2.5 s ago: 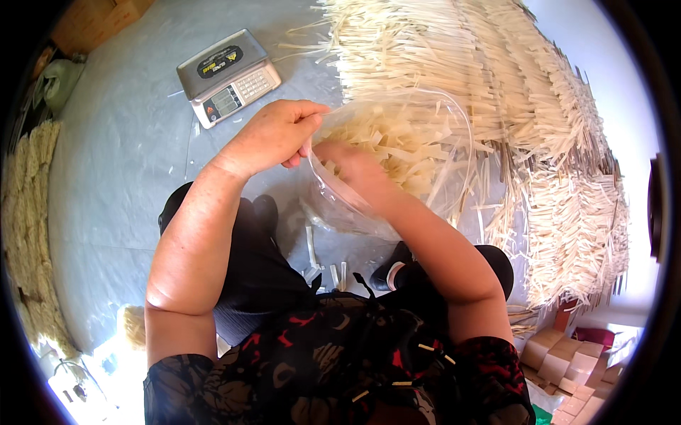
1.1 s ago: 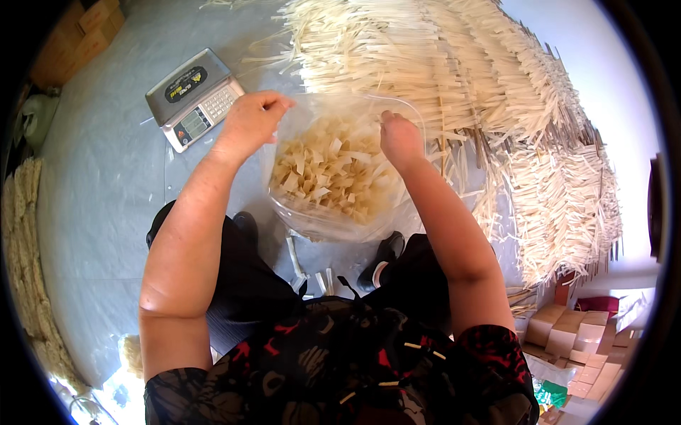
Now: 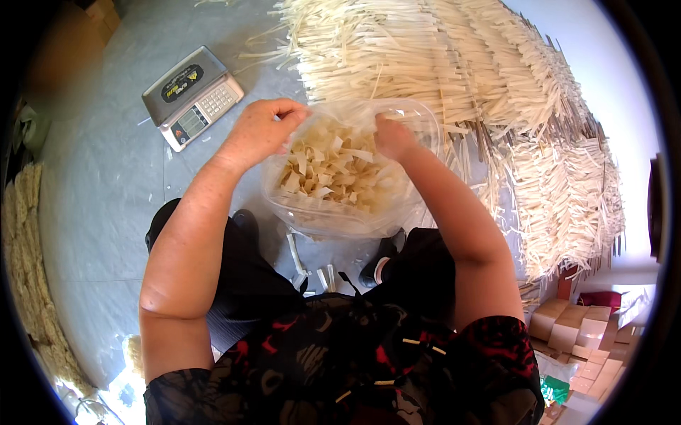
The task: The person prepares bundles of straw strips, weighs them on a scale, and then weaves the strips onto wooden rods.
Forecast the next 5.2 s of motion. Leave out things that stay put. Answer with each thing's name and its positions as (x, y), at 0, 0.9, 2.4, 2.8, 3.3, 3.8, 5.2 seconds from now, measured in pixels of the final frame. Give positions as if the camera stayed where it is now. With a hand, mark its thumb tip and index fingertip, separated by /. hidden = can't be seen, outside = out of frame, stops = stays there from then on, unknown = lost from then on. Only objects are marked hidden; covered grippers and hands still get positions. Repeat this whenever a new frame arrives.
clear zip bag of short strip pieces: (343, 168) (338, 168) (363, 186) (357, 187) (355, 190) (354, 188) (350, 213)
left hand: (305, 115)/(308, 116) (300, 113)/(305, 114) (285, 179)/(260, 186) (311, 177)/(290, 183) (308, 177)/(286, 190) (321, 177)/(295, 190) (276, 165)/(267, 184)
right hand: (377, 131)/(379, 117) (351, 149)/(353, 143) (423, 141)/(425, 147) (395, 141)/(397, 152) (391, 161)/(392, 171) (391, 154)/(392, 151) (432, 251)/(436, 228)

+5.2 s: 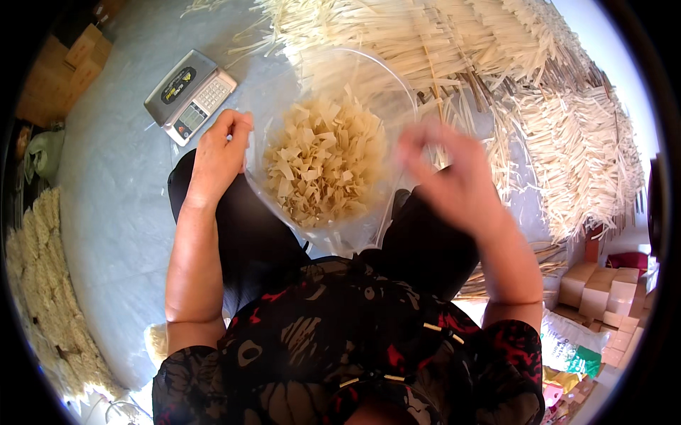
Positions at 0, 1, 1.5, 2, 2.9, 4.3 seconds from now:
clear zip bag of short strip pieces: (328, 154) (329, 159) (339, 161) (334, 153) (325, 148) (320, 142)
left hand: (249, 117)/(246, 137) (315, 217)/(329, 209) (344, 259)/(356, 255) (340, 253)/(350, 252) (336, 246)/(342, 242) (333, 235)/(335, 231)
right hand: (394, 163)/(403, 146) (365, 225)/(371, 233) (345, 293)/(363, 286) (354, 292)/(363, 291) (356, 282)/(363, 282) (359, 281)/(365, 284)

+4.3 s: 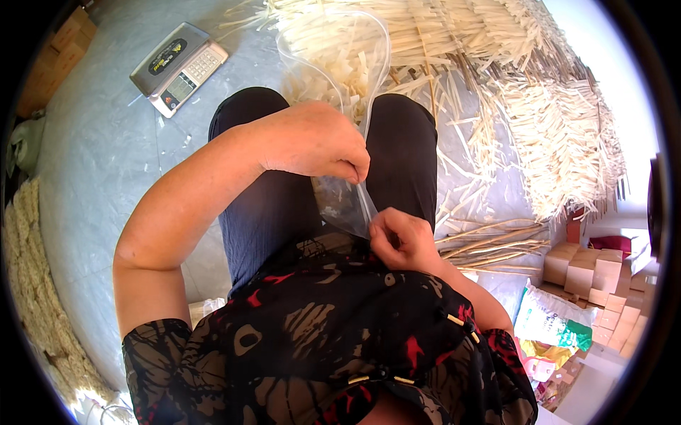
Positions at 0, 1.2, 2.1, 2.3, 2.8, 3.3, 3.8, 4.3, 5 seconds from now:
clear zip bag of short strip pieces: (336, 85) (334, 107) (333, 115) (332, 117) (335, 119) (335, 111) (332, 135) (327, 103) (326, 108)
left hand: (350, 177)/(351, 174) (366, 246)/(359, 241) (372, 246)/(364, 240) (368, 245)/(366, 239) (375, 240)/(369, 236) (364, 242)/(380, 234) (336, 95)/(318, 102) (311, 26)/(307, 36) outside/(276, 6)
right hand: (374, 230)/(381, 233) (373, 207)/(375, 213) (349, 98)/(353, 99) (341, 71)/(345, 73) (324, 27)/(334, 29) (320, 1)/(331, 8) (332, 107)/(344, 106) (328, 117)/(336, 114) (369, 78)/(376, 84)

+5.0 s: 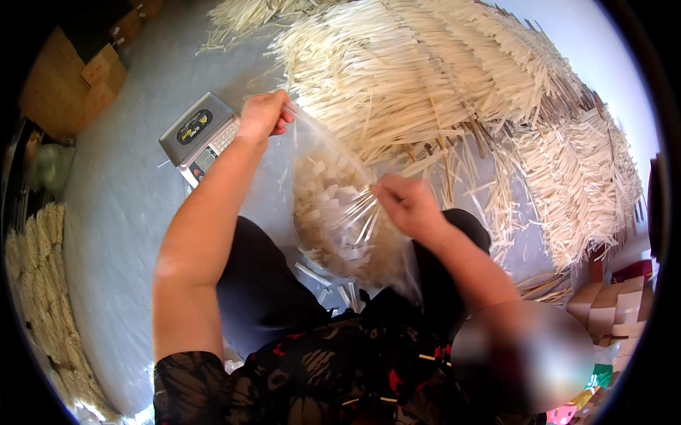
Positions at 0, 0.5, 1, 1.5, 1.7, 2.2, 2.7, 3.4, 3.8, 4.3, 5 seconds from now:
clear zip bag of short strip pieces: (343, 207) (337, 204) (341, 205) (336, 195) (341, 195) (353, 179) (66, 322) outside outside hidden hidden
thin yellow bamboo rod: (428, 93) (428, 93) (428, 93) (428, 93) (428, 93) (428, 93) (428, 93) (428, 93) (428, 93) (428, 93) (442, 53)
bunch of long pale strips: (367, 93) (367, 93) (367, 93) (367, 93) (367, 93) (367, 93) (367, 93) (367, 93) (367, 93) (367, 93) (393, 72)
left hand: (286, 95)/(289, 107) (322, 191)/(325, 170) (312, 174)/(313, 170) (264, 176)/(263, 173) (252, 142)/(252, 155) (267, 130)/(272, 137) (58, 284)/(73, 287) outside (195, 385)/(205, 391) (213, 165)/(218, 164) (291, 155)/(293, 157)
right hand: (376, 193)/(383, 196) (352, 181)/(348, 179) (413, 190)/(411, 184) (435, 185)/(437, 182) (442, 183)/(445, 183) (436, 150)/(437, 152) (421, 154)/(421, 156) (373, 164)/(376, 166) (432, 174)/(429, 173) (462, 213)/(460, 215) (428, 130)/(429, 134)

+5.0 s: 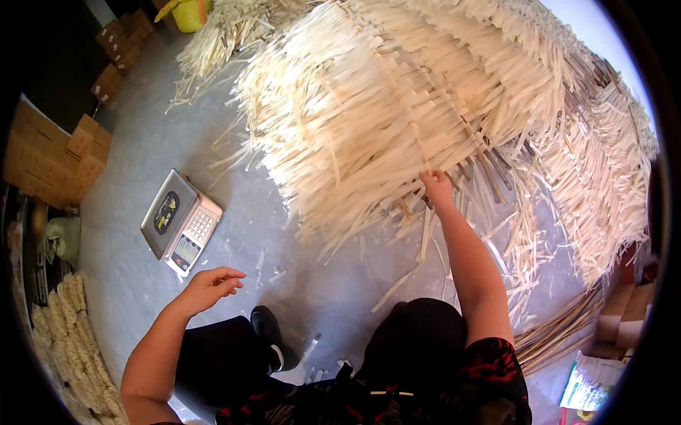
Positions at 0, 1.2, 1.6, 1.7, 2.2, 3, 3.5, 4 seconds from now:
thin yellow bamboo rod: (404, 115) (422, 251) (348, 260) (346, 260) (355, 262) (358, 243) (378, 246) (402, 271)
bunch of long pale strips: (340, 143) (394, 258) (339, 262) (337, 261) (350, 270) (334, 276) (331, 267) (316, 268)
left hand: (237, 281)/(244, 277) (316, 233)/(317, 220) (242, 250)/(233, 235) (188, 250)/(180, 248) (227, 232)/(245, 230) (287, 207)/(285, 219) (383, 270)/(388, 253) (376, 266)/(378, 260)
right hand: (426, 177)/(429, 179) (550, 278)/(539, 264) (540, 268)/(528, 273) (540, 267)/(529, 273) (517, 255)/(498, 254) (419, 253)/(390, 259) (418, 281)/(424, 283) (473, 315)/(485, 317)

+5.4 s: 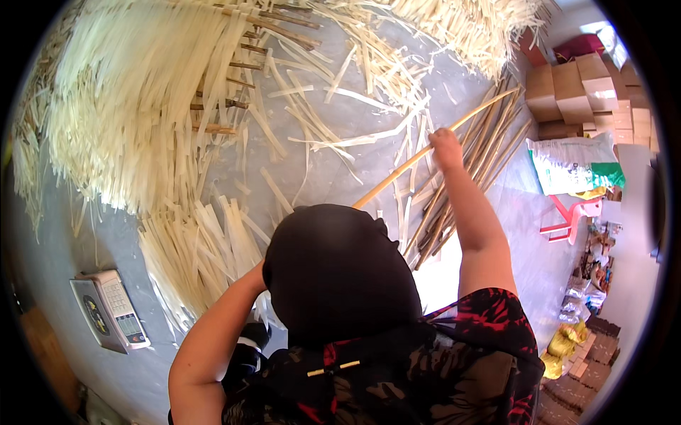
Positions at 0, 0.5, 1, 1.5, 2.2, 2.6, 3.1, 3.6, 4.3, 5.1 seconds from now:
thin yellow bamboo rod: (410, 161) (434, 162) hidden hidden hidden hidden hidden hidden hidden hidden
wooden rod with a bent tip: hidden hidden (216, 7) (169, 35) (164, 143) (202, 173) (206, 187) (188, 205) (140, 241) (181, 224)
bunch of long pale strips: hidden hidden (158, 82) (126, 113) (166, 206) (207, 219) (202, 210) (193, 217) (168, 242) (228, 245)
left hand: (299, 255)/(299, 236) (298, 221)/(299, 213) (223, 258)/(224, 251) (187, 246)/(189, 235) (62, 210)/(55, 186) (117, 249)/(113, 232) (119, 311)/(111, 308) (83, 278)/(88, 265) (73, 310)/(77, 274) (176, 224)/(163, 217)
right hand: (430, 144)/(424, 136) (407, 176)/(402, 177) (297, 59)/(302, 31) (222, 60)/(240, 61) (424, 130)/(428, 127) (418, 98)/(398, 98) (391, 81)/(381, 87) (389, 87)/(364, 93) (273, 122)/(223, 166) (294, 201)/(298, 190)

